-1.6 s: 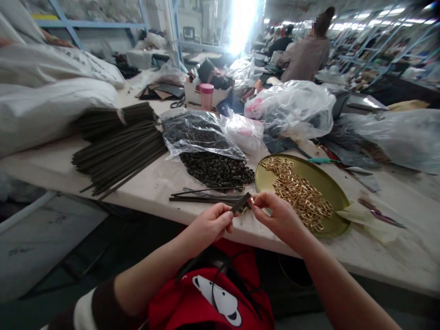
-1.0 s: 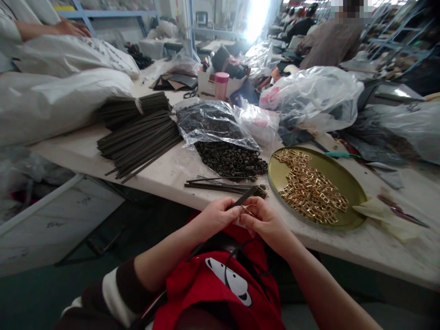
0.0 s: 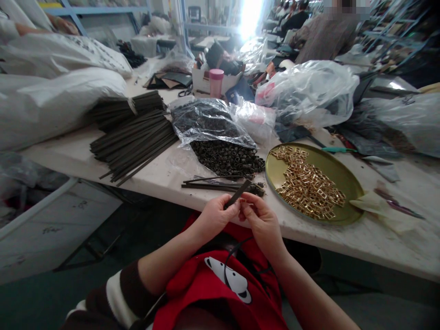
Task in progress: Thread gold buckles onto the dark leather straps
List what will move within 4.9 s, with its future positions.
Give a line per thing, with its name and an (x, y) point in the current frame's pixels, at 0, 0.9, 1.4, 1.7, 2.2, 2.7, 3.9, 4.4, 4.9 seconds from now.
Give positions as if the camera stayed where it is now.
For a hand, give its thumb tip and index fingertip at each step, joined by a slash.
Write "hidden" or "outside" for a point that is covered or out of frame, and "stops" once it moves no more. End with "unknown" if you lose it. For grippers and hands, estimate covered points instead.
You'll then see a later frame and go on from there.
dark leather strap: (232, 200) (228, 207) (229, 211) (229, 213) (227, 219) (230, 218) (229, 220) (230, 221) (233, 220)
gold buckle: (243, 206) (235, 206) (233, 213) (233, 214) (233, 216) (235, 215) (235, 221) stops
left hand: (244, 204)/(243, 209) (230, 210)/(233, 207) (232, 214)/(233, 217) (232, 217)/(233, 221) (237, 224)/(234, 224) (237, 221)/(234, 224) (236, 223)/(236, 230) stops
right hand: (242, 203)/(240, 196) (237, 207)/(238, 200) (234, 213)/(235, 210) (235, 214)/(235, 212) (235, 214)/(235, 214) (236, 218)/(237, 217) (240, 218)/(238, 221) (240, 215)/(240, 223) (240, 222)/(241, 222)

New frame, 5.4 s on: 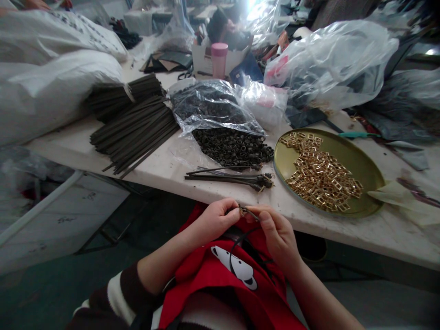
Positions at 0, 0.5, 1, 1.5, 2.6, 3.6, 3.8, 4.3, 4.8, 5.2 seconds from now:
dark leather strap: (240, 210) (241, 223) (242, 230) (242, 224) (239, 224) (243, 208) (245, 211) (248, 204) (248, 190) (248, 195)
gold buckle: (244, 211) (244, 223) (246, 231) (245, 223) (243, 224) (249, 210) (251, 212) hidden hidden hidden
left hand: (242, 212)/(240, 219) (241, 222)/(240, 229) (240, 231)/(240, 236) (243, 228)/(240, 234) (245, 231)/(241, 236) (246, 210)/(246, 210) (248, 216)/(252, 203) (254, 204)/(251, 210) (250, 188)/(249, 197) (247, 195)/(248, 202)
right hand: (261, 216)/(246, 212) (251, 234)/(242, 230) (250, 234)/(251, 240) (249, 228)/(249, 225) (250, 229)/(247, 229) (252, 210)/(253, 206) (252, 210)/(255, 202) (259, 195)/(259, 191) (270, 154)/(269, 154) (273, 157)/(270, 157)

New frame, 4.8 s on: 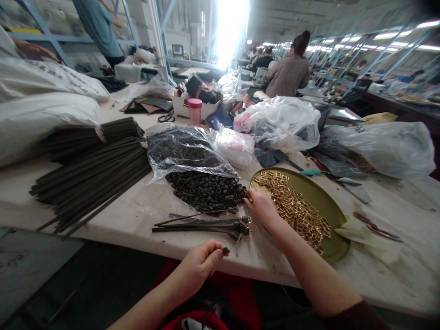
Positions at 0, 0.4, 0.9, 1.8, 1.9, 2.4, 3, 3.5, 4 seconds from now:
dark leather strap: (224, 251) (223, 263) (221, 246) (219, 262) (217, 263) (215, 274) (216, 302) (220, 297) (218, 321)
small dark keeper loop: hidden hidden (229, 247) (222, 262) (220, 263) (218, 274) (220, 295) (225, 292) (220, 317)
left hand: (225, 251)/(225, 259) (221, 264)/(224, 271) (220, 248)/(222, 251) (218, 267)/(218, 276) (217, 267)/(221, 267) (215, 281)/(221, 248) (215, 291)/(209, 254) (225, 313)/(232, 279) outside/(230, 298)
right hand: (246, 198)/(245, 197) (249, 203)/(246, 202) (231, 251)/(230, 250) (223, 262)/(223, 256) (221, 263)/(221, 260) (233, 275)/(221, 278) (222, 306)/(215, 289) (228, 276)/(227, 282) (224, 304)/(225, 314)

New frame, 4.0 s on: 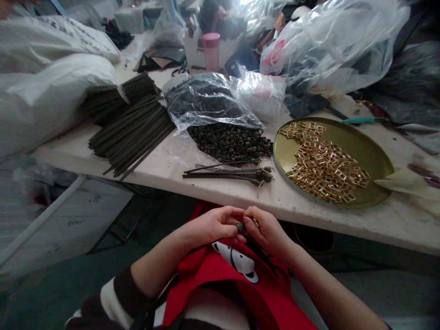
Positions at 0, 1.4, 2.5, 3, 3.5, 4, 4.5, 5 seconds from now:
dark leather strap: (239, 228) (222, 172) hidden hidden hidden hidden hidden hidden
dark leather strap: hidden hidden (232, 209) (227, 210) (229, 200) (238, 180) (148, 184) (209, 188)
left hand: (238, 236)/(249, 216) (194, 153)/(196, 151) (231, 217)/(238, 206) (239, 202)/(248, 193) (238, 194)/(244, 182) (203, 202)/(202, 205) (149, 148)/(146, 151) (222, 167)/(223, 165)
right hand: (244, 219)/(245, 226) (239, 172)/(243, 163) (255, 183)/(248, 181) (248, 172)/(244, 172) (242, 168)/(239, 166) (297, 147)/(299, 146) (250, 170)/(247, 169) (239, 143)/(241, 142)

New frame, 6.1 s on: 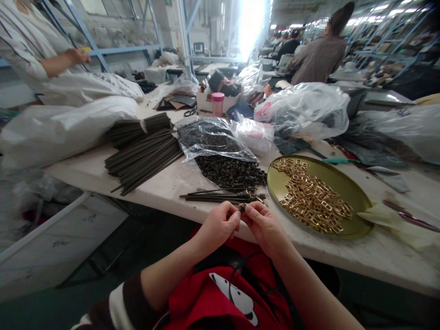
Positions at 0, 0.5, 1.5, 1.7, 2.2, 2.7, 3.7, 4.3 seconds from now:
dark leather strap: (238, 210) (239, 221) (243, 203) (247, 202) (244, 206) (240, 213) (233, 212) (237, 221)
small dark keeper loop: (243, 208) (254, 212) hidden hidden hidden hidden hidden hidden
gold buckle: hidden hidden hidden hidden hidden (252, 219) (241, 217) (247, 217)
left hand: (241, 214)/(237, 220) (235, 228)/(242, 221) (241, 206)/(237, 219) (245, 205)/(242, 217) (241, 211)/(240, 223) (252, 217)/(249, 222) (241, 216)/(243, 213) (234, 225)/(237, 230)
right hand: (248, 207)/(249, 209) (256, 206)/(256, 207) (273, 193)/(271, 194) (289, 180)/(292, 181) (284, 188)/(285, 187) (251, 223)/(251, 223) (243, 214)/(242, 211) (251, 218)/(250, 210)

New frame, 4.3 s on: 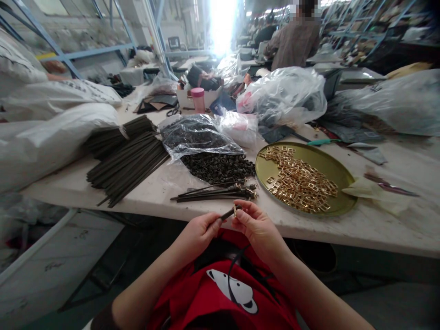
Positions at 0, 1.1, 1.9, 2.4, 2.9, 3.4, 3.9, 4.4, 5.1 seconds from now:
dark leather strap: (225, 216) (229, 214) (228, 227) (231, 226) (231, 229) (232, 226) (229, 227) (228, 229) (230, 224)
gold buckle: (234, 212) (231, 217) (235, 224) (236, 230) (235, 231) (234, 229) (234, 231) (232, 230) (237, 226)
left hand: (223, 221)/(228, 225) (229, 219)/(226, 226) (231, 235)/(233, 233) (234, 229)/(227, 239) (234, 231)/(231, 236) (235, 225)/(227, 230) (234, 229)/(231, 229) (231, 230)/(230, 229) (236, 228)/(234, 225)
right hand: (237, 212)/(237, 204) (236, 210)/(234, 217) (236, 217)/(239, 220) (239, 230)/(239, 230) (253, 224)/(236, 228) (237, 228)/(235, 227) (241, 220)/(240, 231) (236, 230)/(235, 234) (238, 225)/(242, 222)

